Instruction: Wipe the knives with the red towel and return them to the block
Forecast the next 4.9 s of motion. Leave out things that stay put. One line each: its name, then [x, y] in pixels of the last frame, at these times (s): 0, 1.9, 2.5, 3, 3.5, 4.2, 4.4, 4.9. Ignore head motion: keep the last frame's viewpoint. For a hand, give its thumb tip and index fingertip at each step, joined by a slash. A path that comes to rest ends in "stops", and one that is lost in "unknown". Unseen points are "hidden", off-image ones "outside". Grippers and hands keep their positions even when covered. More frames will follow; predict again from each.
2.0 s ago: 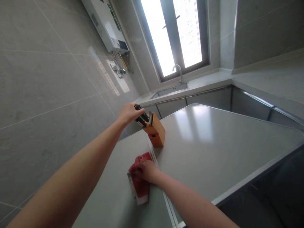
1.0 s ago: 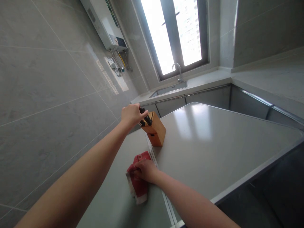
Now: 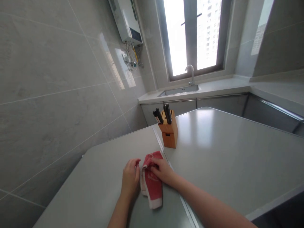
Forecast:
red patterned towel: [152, 179] [155, 171] [151, 175] [149, 177] [156, 197] [160, 185] stops
left hand: [139, 165]/[141, 162] [141, 162]/[149, 161] [141, 165]/[143, 160] [139, 166]/[146, 162] unknown

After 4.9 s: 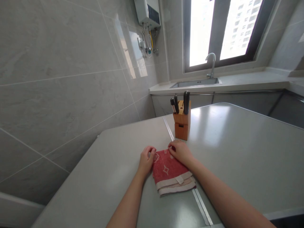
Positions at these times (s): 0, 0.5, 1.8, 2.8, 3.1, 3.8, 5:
left hand: [155, 150]/[157, 152] [156, 150]/[157, 154] [152, 149]/[155, 154] [152, 148]/[155, 153] [152, 148]/[154, 152] [153, 149]/[155, 148] [189, 121]/[175, 117]
right hand: [170, 148]/[169, 148] [177, 136]/[178, 138] [182, 138]/[184, 127] [181, 135]/[187, 129] [182, 135]/[187, 129] [185, 133]/[194, 128] [186, 136]/[192, 128]

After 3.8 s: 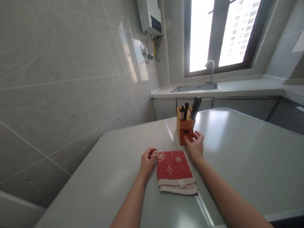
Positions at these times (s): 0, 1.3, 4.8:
wooden knife block with knives: [185, 125] [185, 122] [95, 141]
left hand: [156, 151]/[157, 150] [191, 124]/[177, 121] [97, 141]/[78, 144]
right hand: [187, 136]/[196, 131] [188, 140]/[193, 131] [182, 142]/[185, 136]

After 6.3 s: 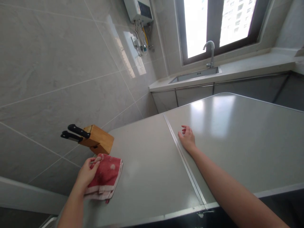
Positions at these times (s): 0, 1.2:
red patterned towel: [105, 177] [96, 180]
left hand: [100, 161]/[97, 160] [164, 143]/[166, 143]
right hand: [180, 132]/[182, 127] [169, 143]/[172, 144]

